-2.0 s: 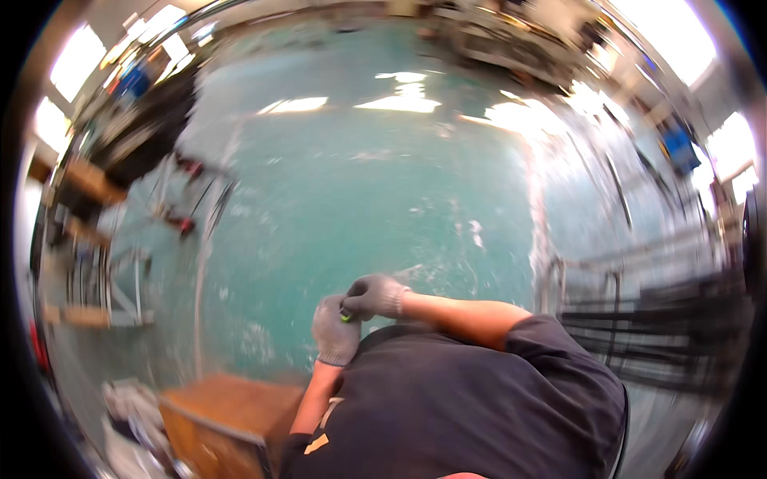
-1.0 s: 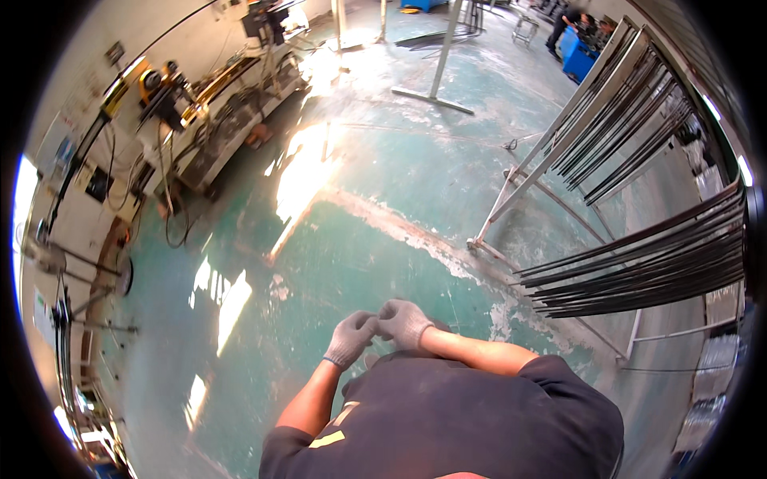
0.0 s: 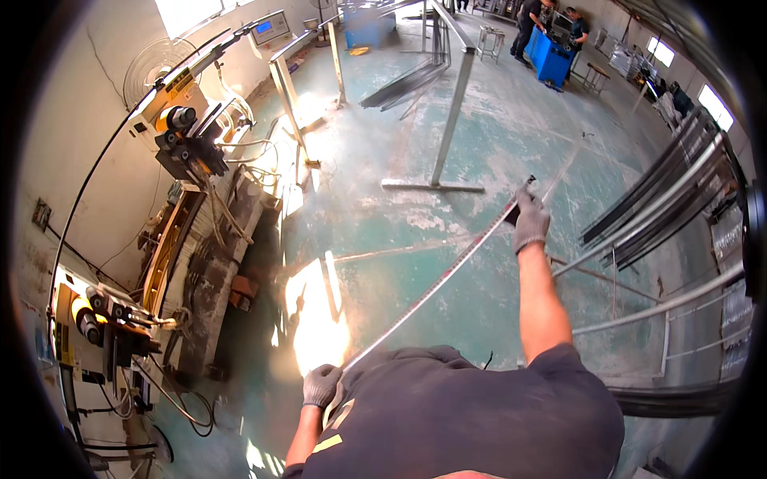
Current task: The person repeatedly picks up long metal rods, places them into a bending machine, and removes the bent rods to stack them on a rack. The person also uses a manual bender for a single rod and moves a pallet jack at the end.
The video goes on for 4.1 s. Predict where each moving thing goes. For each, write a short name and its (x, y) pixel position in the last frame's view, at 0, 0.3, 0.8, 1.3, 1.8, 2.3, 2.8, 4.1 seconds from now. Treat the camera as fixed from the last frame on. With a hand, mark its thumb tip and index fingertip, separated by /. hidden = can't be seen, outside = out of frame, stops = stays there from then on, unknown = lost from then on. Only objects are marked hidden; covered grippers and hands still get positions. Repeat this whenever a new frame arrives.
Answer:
green and black tape measure: (429, 291) (365, 214) (286, 131) (256, 92) (248, 88) (244, 92) (235, 106) (235, 116)
left hand: (339, 370)/(337, 372) (317, 249)/(314, 257) (234, 190)/(231, 194) (202, 161)/(200, 164) (192, 155)/(189, 158) (196, 147)/(192, 150) (198, 137)/(187, 141) (200, 139)/(191, 149)
right hand: (517, 192)/(512, 198) (368, 198)/(367, 210) (331, 85)/(331, 89) (292, 56)/(289, 60) (276, 57)/(275, 62) (276, 60)/(276, 63) (281, 61)/(281, 64) (285, 61)/(285, 64)

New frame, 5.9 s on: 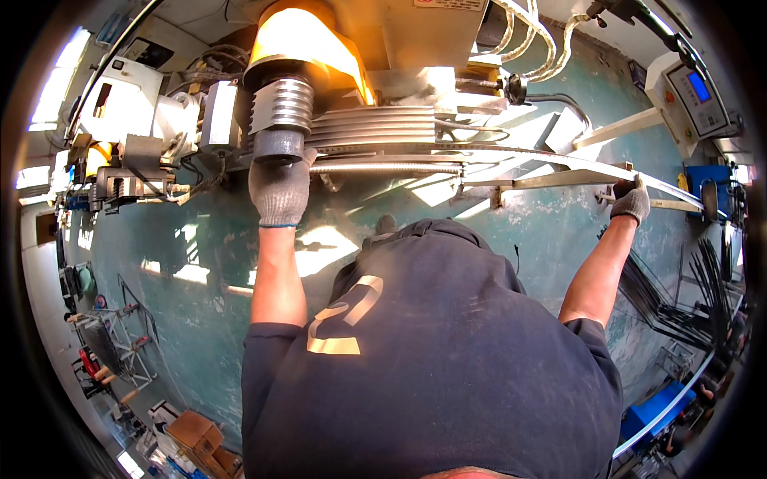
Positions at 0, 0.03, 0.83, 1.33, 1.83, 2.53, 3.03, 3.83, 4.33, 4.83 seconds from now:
left hand: (315, 150)/(287, 140) (315, 150)/(287, 140) (314, 151)/(292, 143) (313, 155)/(291, 148) (284, 156)/(268, 141) stops

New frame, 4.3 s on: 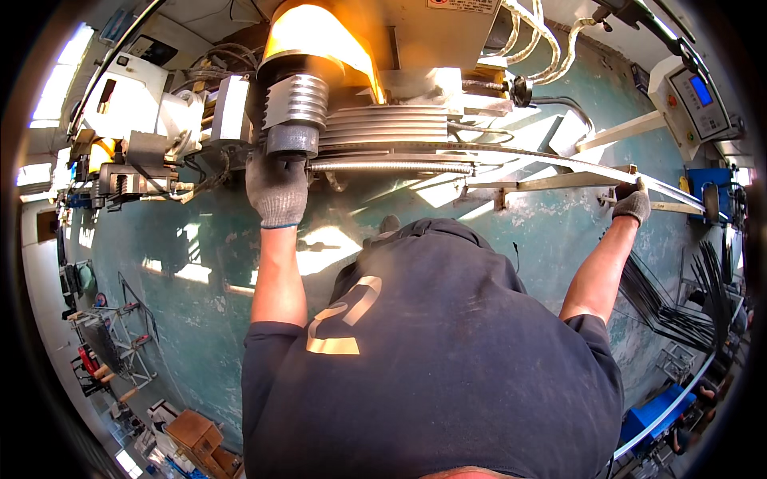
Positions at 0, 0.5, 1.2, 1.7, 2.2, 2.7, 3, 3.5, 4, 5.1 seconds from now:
green and black tape measure: (461, 146) (461, 147) (467, 148) (533, 165) (514, 158) (423, 209) (378, 269) (272, 350) (216, 369) (199, 421)
left hand: (295, 151)/(276, 138) (298, 150)/(277, 137) (296, 148)/(275, 137) (289, 145)/(272, 132) (297, 160)/(279, 148) (344, 222)/(328, 209) (362, 283)/(348, 275) (285, 364)/(281, 358) (232, 378)/(235, 377) (193, 420)/(198, 418)
right hand: (640, 177)/(634, 176) (639, 175)/(634, 175) (637, 178)/(632, 172) (634, 174)/(627, 170) (628, 173)/(621, 173) (505, 199)/(499, 197) (395, 259)/(394, 257) (259, 352)/(264, 351) (202, 370)/(207, 368) (169, 415)/(172, 413)

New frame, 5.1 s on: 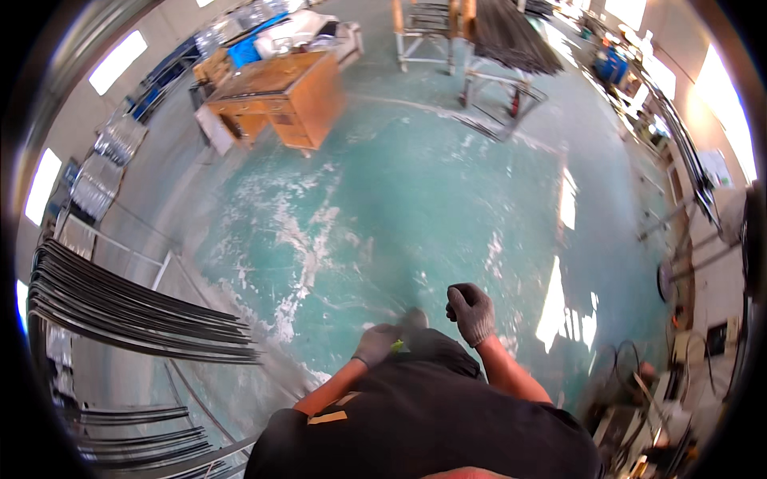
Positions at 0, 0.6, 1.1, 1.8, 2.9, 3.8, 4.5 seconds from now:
green and black tape measure: (395, 345) (330, 179) (298, 107) hidden hidden hidden hidden
left hand: (400, 327)/(398, 332) (331, 167)/(335, 172) (305, 104)/(300, 107) (287, 91)/(283, 93) (430, 48)/(431, 48) (496, 37)/(496, 35) (496, 37)/(495, 36)
right hand: (452, 290)/(449, 294) (404, 146)/(407, 150) (418, 164)/(420, 170) (397, 87)/(402, 92) (496, 44)/(508, 46) (516, 47)/(523, 53) (515, 45)/(521, 51)

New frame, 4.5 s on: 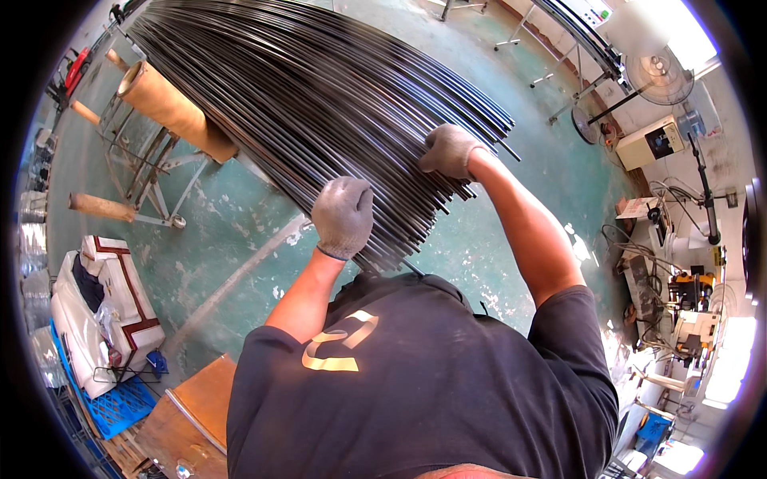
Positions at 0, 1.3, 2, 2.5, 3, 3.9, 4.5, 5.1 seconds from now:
bundle of long black metal rods: (342, 84) (343, 124) (494, 269) (578, 342) (641, 329) (676, 321) (693, 310) (694, 313)
left hand: (367, 190)/(365, 189) (335, 137)/(344, 143) (411, 159)/(414, 169) (512, 229)/(512, 239) (631, 269)/(630, 277) (694, 287)/(690, 290) (701, 266)/(700, 264) (694, 258)/(693, 260)
right hand: (425, 168)/(434, 162) (478, 250)/(499, 250) (562, 326)/(560, 333) (611, 378)/(614, 379) (650, 347)/(650, 352) (665, 344)/(664, 342) (688, 340)/(686, 338) (695, 337)/(694, 337)

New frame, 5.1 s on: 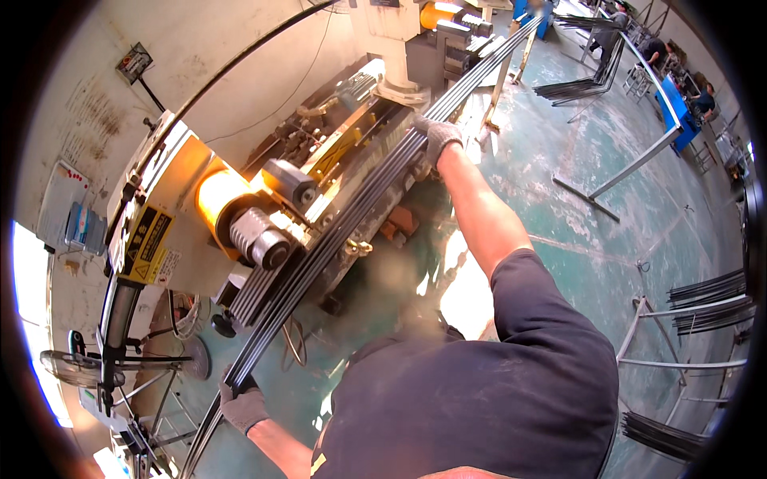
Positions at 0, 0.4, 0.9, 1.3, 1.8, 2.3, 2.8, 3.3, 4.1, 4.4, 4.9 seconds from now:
bundle of long black metal rods: (342, 228) (334, 195) (335, 187) (333, 190) (333, 199) (334, 192) (333, 190) (334, 188) (317, 222) (319, 220) (336, 194)
left hand: (217, 383)/(222, 370) (209, 355)/(211, 348) (211, 330)/(218, 320) (204, 343)/(210, 335) (209, 339)/(218, 332) (212, 336)/(219, 327) (233, 346)/(221, 328) (224, 343)/(219, 332) (219, 340)/(222, 332) (226, 340)/(229, 331) (285, 378)/(293, 380)
right hand: (417, 116)/(418, 121) (401, 96)/(405, 98) (413, 85)/(411, 87) (418, 82)/(417, 85) (373, 118)/(373, 123) (386, 122)/(385, 112) (385, 104)/(388, 110) (380, 109)/(381, 112) (380, 117)/(383, 121) (388, 114)/(390, 116) (391, 107)/(393, 109)

